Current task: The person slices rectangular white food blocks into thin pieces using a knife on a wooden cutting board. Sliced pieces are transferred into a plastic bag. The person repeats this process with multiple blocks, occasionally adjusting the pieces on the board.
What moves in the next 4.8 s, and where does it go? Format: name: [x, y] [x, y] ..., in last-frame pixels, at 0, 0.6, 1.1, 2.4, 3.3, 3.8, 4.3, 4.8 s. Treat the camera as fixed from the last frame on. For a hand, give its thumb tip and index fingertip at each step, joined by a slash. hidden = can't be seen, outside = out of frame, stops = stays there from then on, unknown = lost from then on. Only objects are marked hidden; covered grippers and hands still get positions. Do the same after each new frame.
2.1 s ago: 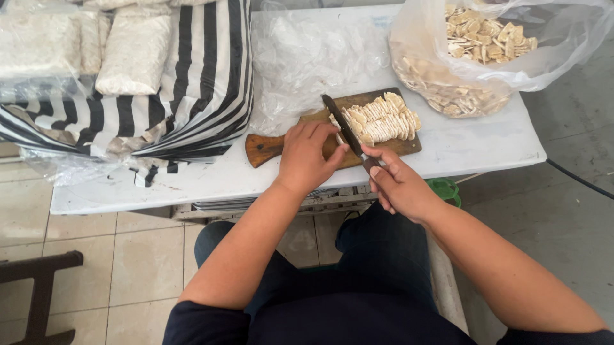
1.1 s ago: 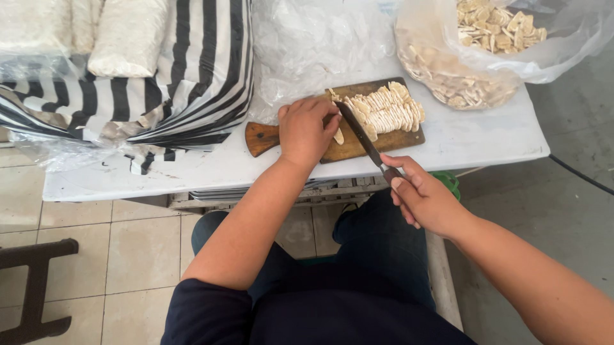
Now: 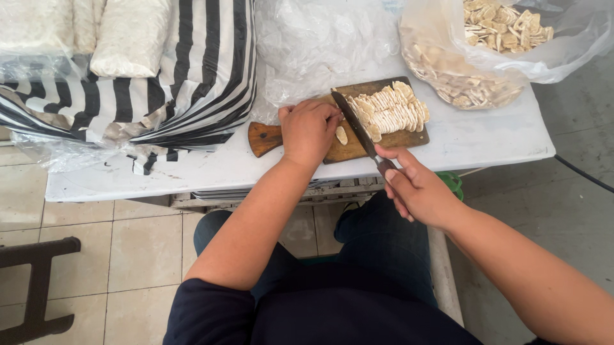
knife with wooden handle: [366, 143] [365, 143] [390, 167] [364, 155] [368, 146] [366, 148] [363, 152] [361, 151]
left hand: [336, 117]/[336, 120] [334, 116]/[336, 119] [334, 114]/[336, 113] [341, 140]/[339, 140] [351, 146]/[347, 137] [345, 148]/[343, 147] [344, 145]/[343, 144] [344, 143]/[342, 143]
right hand: [389, 175]/[375, 149] [385, 172]/[371, 148] [421, 200]/[402, 175] [388, 186]/[375, 162] [391, 182]/[380, 155] [389, 186]/[377, 158] [387, 188]/[374, 160] [384, 188]/[373, 160]

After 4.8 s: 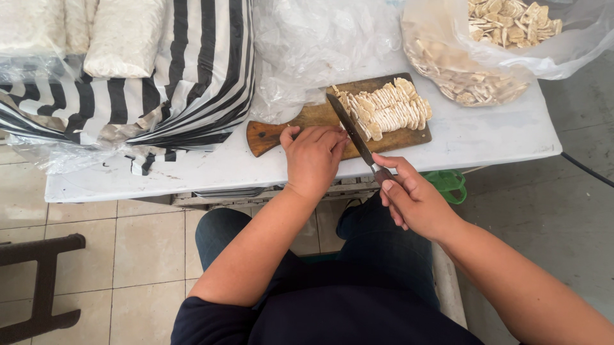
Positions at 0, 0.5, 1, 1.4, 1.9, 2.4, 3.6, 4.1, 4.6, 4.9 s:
knife with wooden handle: [362, 148] [358, 142] [361, 142] [361, 143] [362, 143] [362, 142] [360, 141] [355, 131] [372, 118] [373, 115]
small white food end piece: [343, 129] [343, 129] [346, 130] [345, 128] [345, 128] [346, 129] [348, 132] [347, 132] [352, 128] [359, 124]
left hand: [344, 140]/[342, 139] [342, 139]/[343, 140] [343, 140]/[344, 141] [345, 139]/[343, 140] [345, 140]/[346, 139] [346, 142]/[345, 144] [343, 140]/[345, 141] [346, 140]/[345, 142] [346, 130]/[349, 127] [345, 121]/[347, 107]
right hand: [385, 185]/[373, 157] [378, 179]/[367, 152] [382, 181]/[371, 153] [382, 182]/[372, 154] [382, 181]/[372, 153] [382, 179]/[372, 151] [377, 174]/[369, 148] [372, 159]/[362, 136] [391, 142]/[383, 125] [389, 148]/[381, 124]

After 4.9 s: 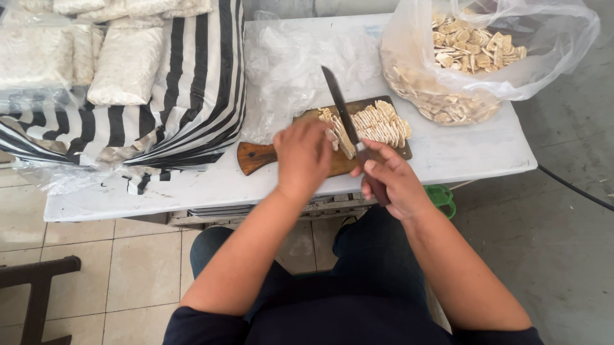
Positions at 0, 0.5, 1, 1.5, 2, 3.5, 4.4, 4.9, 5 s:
knife with wooden handle: [353, 134] [352, 140] [386, 132] [422, 174] [428, 185] [557, 58] [506, 50] [510, 44] [512, 42]
wooden cutting board: [339, 138] [339, 138] [339, 138] [339, 138] [336, 138] [452, 33] [454, 23] [439, 4] [440, 2]
row of thin food slices: [370, 126] [370, 126] [370, 126] [369, 128] [372, 127] outside outside outside outside
crumpled clear plastic wrappers: [307, 71] [308, 63] [310, 51] [390, 46] stops
left hand: [326, 140]/[328, 127] [292, 89]/[275, 69] [318, 63]/[302, 47] [301, 157]/[293, 138] [281, 161]/[275, 142] [415, 51]/[397, 7] [421, 35]/outside [403, 12]/outside [403, 11]/outside
right hand: [369, 164]/[362, 143] [362, 174]/[356, 140] [403, 167]/[390, 137] [437, 214]/[428, 179] [442, 224]/[431, 188] [579, 94]/[565, 66] [529, 60]/[513, 48] [532, 53]/[516, 44] [532, 51]/[515, 41]

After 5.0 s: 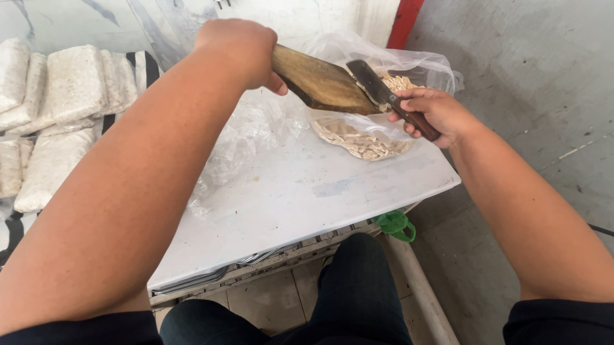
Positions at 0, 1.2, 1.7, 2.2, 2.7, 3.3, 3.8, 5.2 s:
knife with wooden handle: [389, 98] [392, 113] [422, 115] [400, 128] [409, 131] [408, 132] [422, 128] [420, 121]
wooden cutting board: [319, 80] [300, 189] [301, 203] [301, 196] stops
left hand: [283, 95]/[257, 65] [236, 213]/[224, 192] [259, 234]/[243, 204] [261, 224]/[249, 196] [261, 223]/[250, 194] [260, 221]/[251, 192] stops
right hand: [404, 102]/[392, 96] [406, 133]/[398, 113] [436, 134]/[430, 116] [408, 149]/[405, 130] [416, 151]/[413, 133] [419, 153]/[413, 133] [427, 147]/[427, 129] [425, 142]/[426, 121]

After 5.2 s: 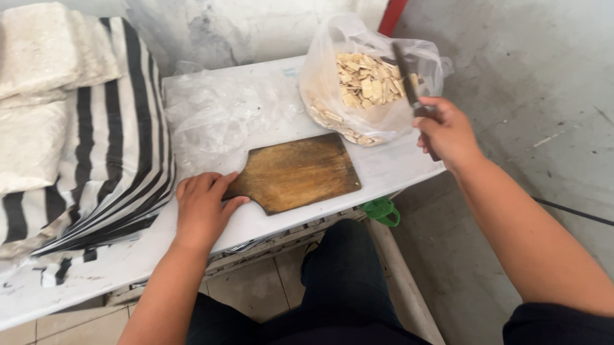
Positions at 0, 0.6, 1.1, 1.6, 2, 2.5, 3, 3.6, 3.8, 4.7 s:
knife with wooden handle: [413, 101] [313, 159] [318, 164] [331, 162] [329, 176] [322, 167] [290, 158] [274, 150] [299, 168] [306, 194]
rectangular white food block: hidden hidden outside [292, 180] [283, 181] [267, 185] [267, 188] [267, 188] [267, 188] [281, 179]
crumpled clear plastic wrappers: [227, 117] [227, 117] [227, 117] [227, 117] [227, 117] [227, 117] [221, 116] [215, 114] [225, 124] [225, 124]
left hand: [247, 202]/[235, 175] outside outside [301, 214]/[295, 152] [276, 235]/[245, 163] [263, 219]/[236, 176] [231, 160]/[228, 150] [227, 157]/[220, 151] [271, 201]/[247, 165] [299, 211]/[269, 164]
right hand: [418, 122]/[419, 101] [331, 183]/[321, 161] [336, 188]/[327, 166] [345, 189]/[340, 166] [346, 203]/[338, 180] [339, 193]/[330, 166] [308, 177]/[297, 155] [292, 169]/[281, 147] [316, 189]/[304, 160] [329, 229]/[313, 195]

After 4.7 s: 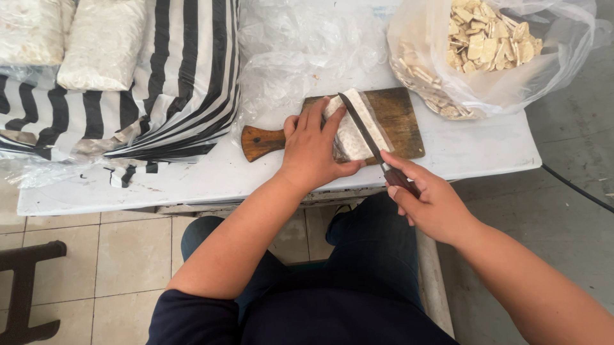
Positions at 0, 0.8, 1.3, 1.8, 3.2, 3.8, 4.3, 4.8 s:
knife with wooden handle: [375, 150] [374, 150] [375, 150] [373, 150] [353, 119] [360, 133] [364, 139] [367, 149]
left hand: [360, 167]/[342, 108] [359, 165]/[335, 109] [354, 154]/[351, 123] [353, 153]/[350, 123] [351, 150]/[344, 120] stops
right hand: [390, 193]/[382, 154] [391, 194]/[382, 156] [391, 193]/[381, 156] [390, 192]/[379, 154] [369, 155]/[359, 122] [380, 167]/[369, 133] [382, 173]/[370, 137] [386, 188]/[375, 151]

